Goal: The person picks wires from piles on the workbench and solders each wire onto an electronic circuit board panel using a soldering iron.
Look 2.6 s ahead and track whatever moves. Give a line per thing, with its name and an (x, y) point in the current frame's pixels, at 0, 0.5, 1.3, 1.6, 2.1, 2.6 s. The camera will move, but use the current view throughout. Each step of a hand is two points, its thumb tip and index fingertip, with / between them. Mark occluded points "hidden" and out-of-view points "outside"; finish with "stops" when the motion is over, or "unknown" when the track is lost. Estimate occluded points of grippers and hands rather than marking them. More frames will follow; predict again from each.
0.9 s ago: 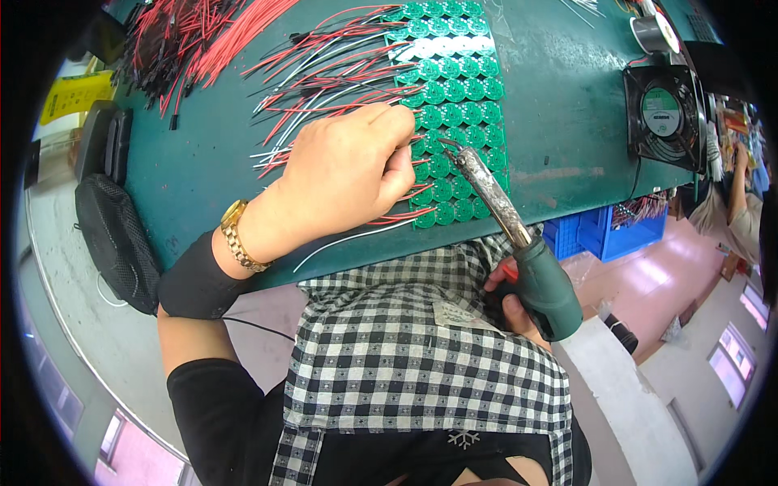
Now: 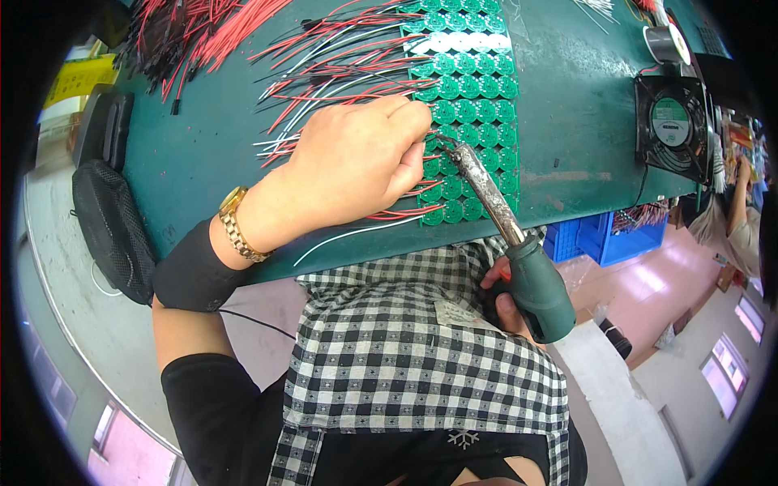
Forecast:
green soldering gun: (520, 247) (536, 251) (566, 250) (600, 255) (593, 245) (584, 241)
left hand: (407, 145)/(408, 138) (404, 145)/(402, 137) (397, 131)/(381, 120) outside outside outside
right hand: (495, 296)/(499, 263) (501, 306)/(513, 257) (537, 316)/(537, 268) (559, 313)/(571, 269) (558, 303)/(565, 257) (551, 303)/(555, 257)

